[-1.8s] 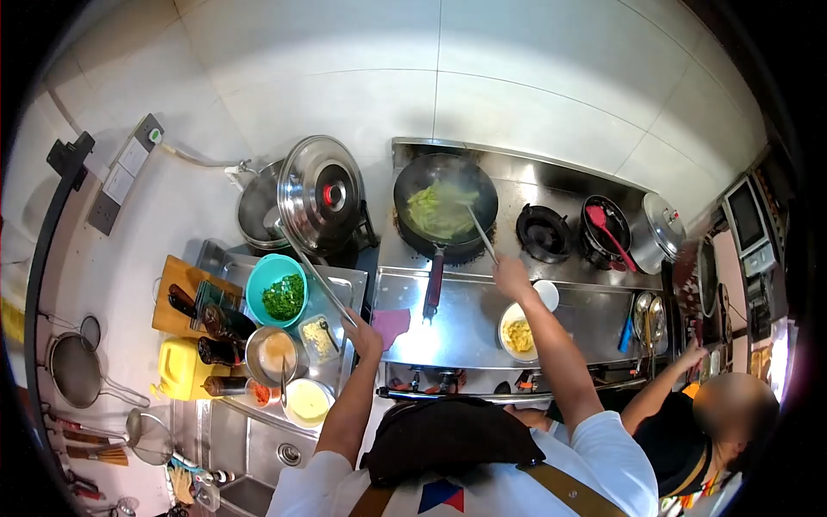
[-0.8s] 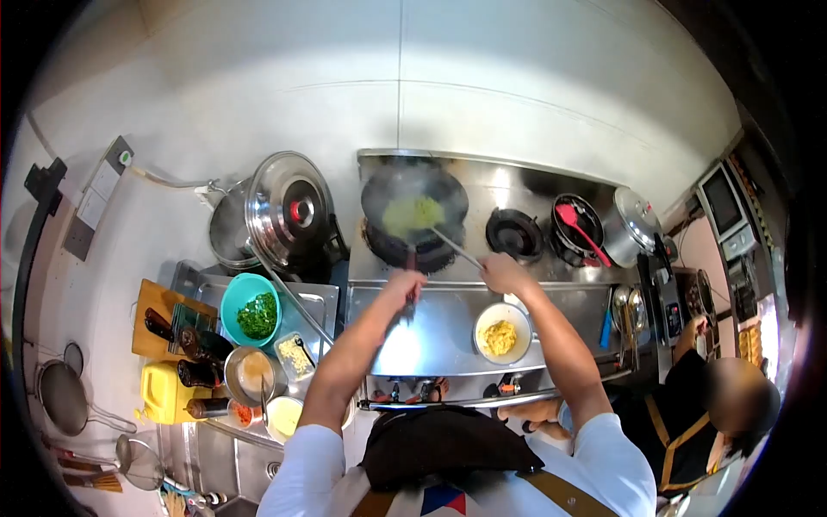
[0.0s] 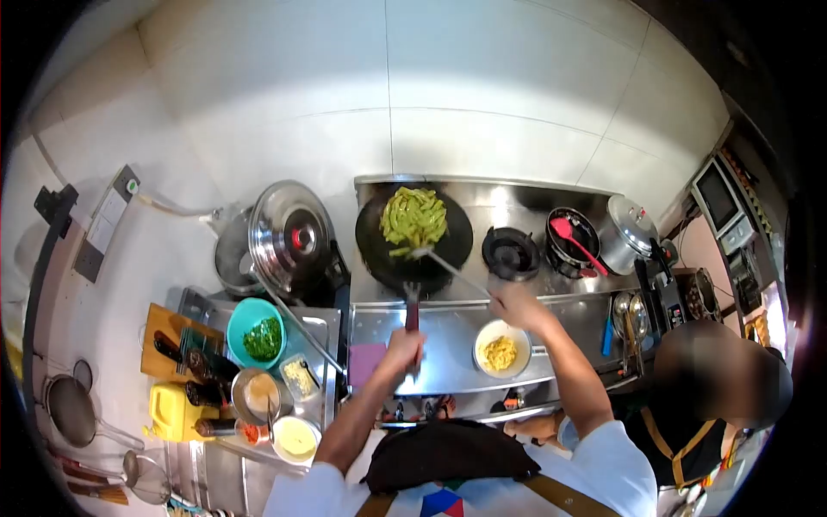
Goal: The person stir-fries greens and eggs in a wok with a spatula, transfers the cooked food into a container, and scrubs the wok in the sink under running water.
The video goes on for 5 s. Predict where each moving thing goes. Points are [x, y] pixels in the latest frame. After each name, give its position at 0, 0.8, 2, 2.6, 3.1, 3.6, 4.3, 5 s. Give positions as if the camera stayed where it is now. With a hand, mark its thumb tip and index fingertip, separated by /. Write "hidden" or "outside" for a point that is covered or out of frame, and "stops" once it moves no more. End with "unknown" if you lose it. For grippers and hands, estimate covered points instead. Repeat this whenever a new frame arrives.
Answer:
long metal spatula: [451, 269] [454, 268] [452, 255] [417, 233] [443, 258] [460, 257] [451, 247] [448, 240]
white bowl with blue rim: [501, 349] [501, 349] [410, 369] [403, 371] [363, 373] [356, 262] [405, 212] [408, 203]
left hand: [425, 336]/[420, 347] [390, 316]/[412, 327] [397, 388]/[401, 387] [392, 393]/[395, 389] [352, 400]/[359, 394] [338, 288]/[341, 285] [381, 205]/[377, 204] [387, 200]/[382, 190]
right hand: [493, 306]/[493, 300] [484, 292]/[482, 288] [492, 270]/[490, 266] [444, 257]/[443, 253] [472, 284]/[469, 278] [477, 289]/[476, 284] [476, 293]/[474, 282] [463, 297]/[465, 279]

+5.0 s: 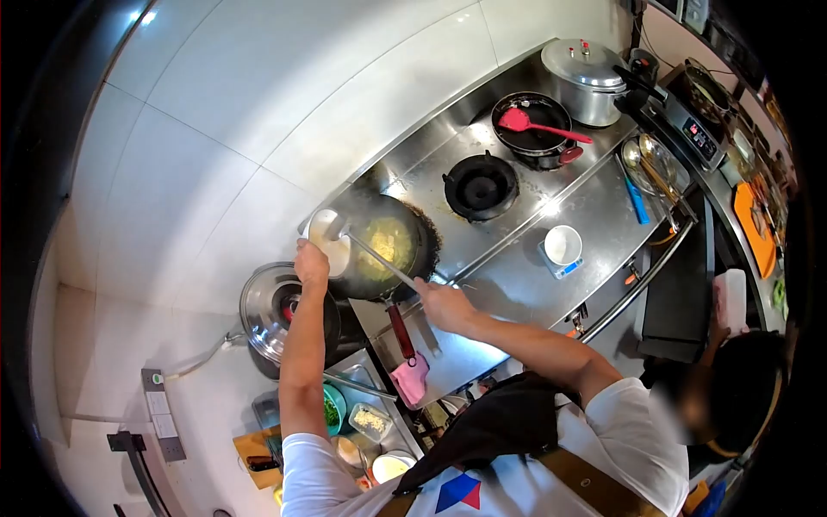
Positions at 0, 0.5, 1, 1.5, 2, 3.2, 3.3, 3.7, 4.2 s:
black wok with red-brown handle: [380, 246] [380, 246] [380, 246] [380, 246] [380, 246] [360, 239] [362, 247] [365, 268] [362, 259]
long metal spatula: [377, 258] [406, 264] [399, 274] [388, 274] [381, 278] [388, 283] [394, 291] [391, 307] [384, 306]
white bowl with blue rim: [328, 243] [324, 235] [300, 306] [372, 402] [449, 363] [459, 352] stops
left hand: [314, 251]/[304, 246] [312, 244]/[304, 239] [307, 337]/[301, 327] [380, 428]/[375, 418] [444, 389]/[439, 377] [399, 317]/[400, 328] [411, 334]/[414, 344] [396, 343]/[396, 353] [403, 334]/[402, 343]
right hand: [429, 302]/[422, 281] [448, 312]/[446, 291] [420, 291]/[423, 290] [429, 303]/[432, 309] [412, 294]/[412, 296] [448, 288]/[435, 280] [455, 301]/[441, 288] [453, 305]/[443, 297] [441, 309]/[431, 296]

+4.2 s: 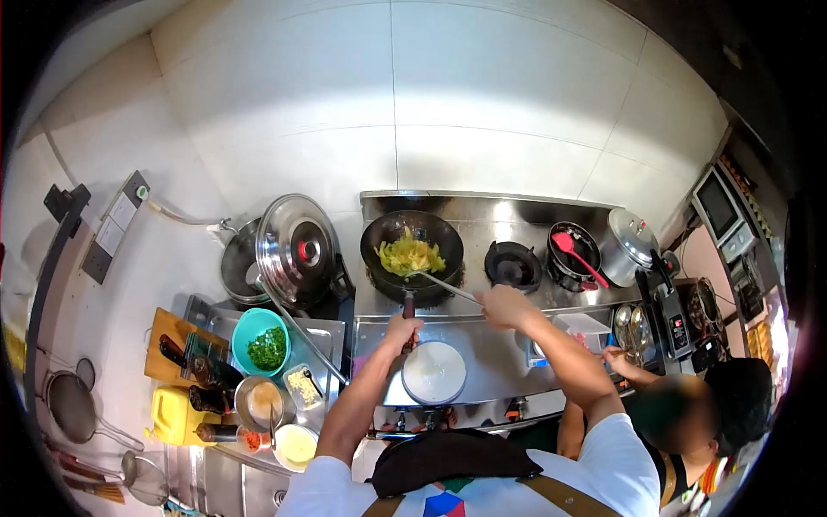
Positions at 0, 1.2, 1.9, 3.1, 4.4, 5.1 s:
long metal spatula: [446, 286] [435, 269] [441, 281] [421, 244] [449, 290] [454, 281]
left hand: [422, 322]/[417, 329] [419, 330]/[417, 334] [372, 400]/[376, 402] [353, 395]/[354, 392] [265, 334]/[260, 328] [335, 276]/[341, 277]
right hand: [490, 311]/[485, 300] [463, 301]/[460, 294] [464, 311]/[461, 312] [434, 277]/[430, 274] [484, 313]/[478, 303] [472, 311]/[468, 299]

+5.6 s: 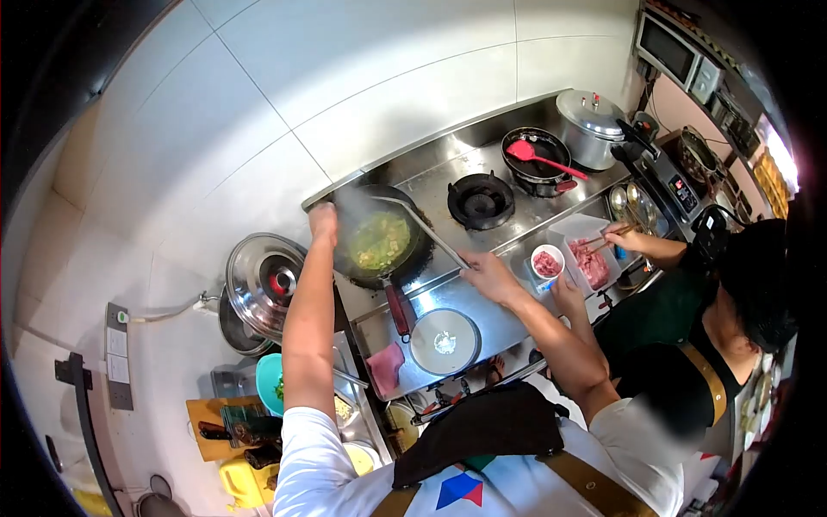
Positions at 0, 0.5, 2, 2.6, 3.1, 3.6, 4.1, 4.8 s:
long metal spatula: [430, 231] [424, 244] [382, 260] [381, 262] [387, 253] [392, 268] [399, 280] [389, 234]
left hand: [333, 201]/[331, 207] [310, 234]/[317, 229] [458, 403]/[457, 400] [458, 401]/[458, 388] [434, 412]/[434, 408] stops
right hand: [463, 274]/[458, 256] [457, 281]/[450, 268] [417, 274]/[416, 270] [410, 259]/[411, 262] [413, 249]/[411, 240] [416, 267]/[411, 262] [427, 286]/[422, 282] [410, 218]/[415, 221]

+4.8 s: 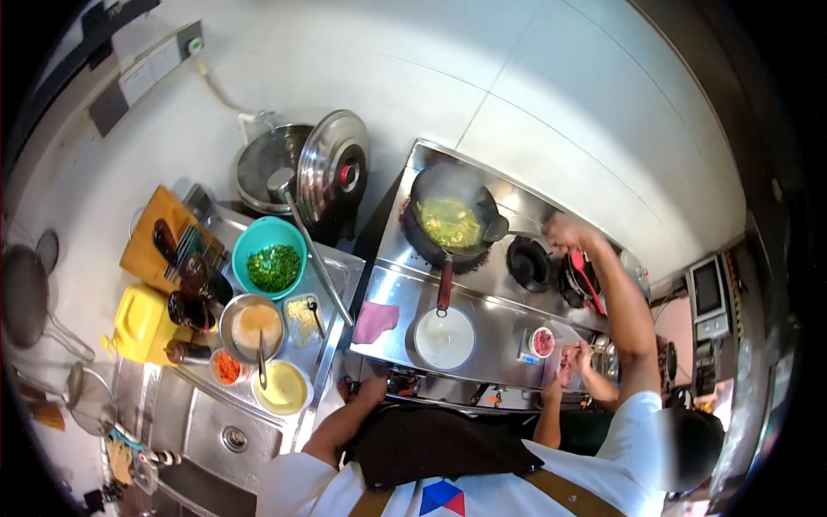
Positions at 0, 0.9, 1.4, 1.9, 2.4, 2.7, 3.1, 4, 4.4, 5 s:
black wok with red-brown handle: [454, 209] [459, 211] [466, 224] [466, 218] [459, 216] [452, 213] [445, 206] [459, 210] [470, 222] [454, 215]
long metal spatula: [522, 234] [526, 253] [522, 270] [521, 262] [523, 267] [515, 267] [516, 269] [534, 260] [531, 256] [497, 244]
left hand: [382, 386]/[383, 384] [463, 277]/[460, 286] [462, 312]/[457, 317] [458, 310]/[454, 317] [464, 284]/[459, 286] [456, 282]/[452, 285] [447, 284]/[438, 281] [444, 294]/[439, 292] [456, 276]/[447, 277] [469, 279]/[462, 286]
right hand: [548, 239]/[548, 244] [558, 276]/[555, 269] [542, 307]/[540, 295] [542, 312]/[538, 304] [549, 301]/[546, 295] [535, 300]/[533, 295] [530, 310]/[528, 300] [544, 312]/[546, 300] [540, 308]/[541, 296] [499, 286]/[502, 272]

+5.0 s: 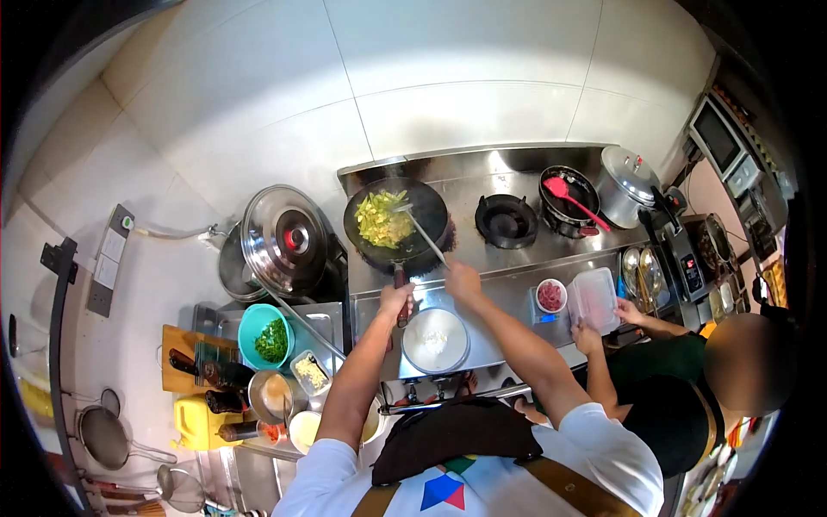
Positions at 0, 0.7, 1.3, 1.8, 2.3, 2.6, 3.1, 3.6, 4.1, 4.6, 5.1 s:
long metal spatula: [425, 235] [441, 225] [425, 243] [400, 244] [377, 257] stops
left hand: [414, 282]/[412, 292] [438, 397]/[435, 394] [432, 400]/[430, 398] [400, 406]/[402, 404] stops
right hand: [447, 275]/[446, 259] [471, 253]/[467, 245] [460, 256]/[456, 251] [427, 279]/[426, 261] [387, 301]/[391, 293] [389, 303]/[391, 295] [391, 298]/[392, 291] [393, 299]/[394, 293] [392, 298]/[393, 290] stops

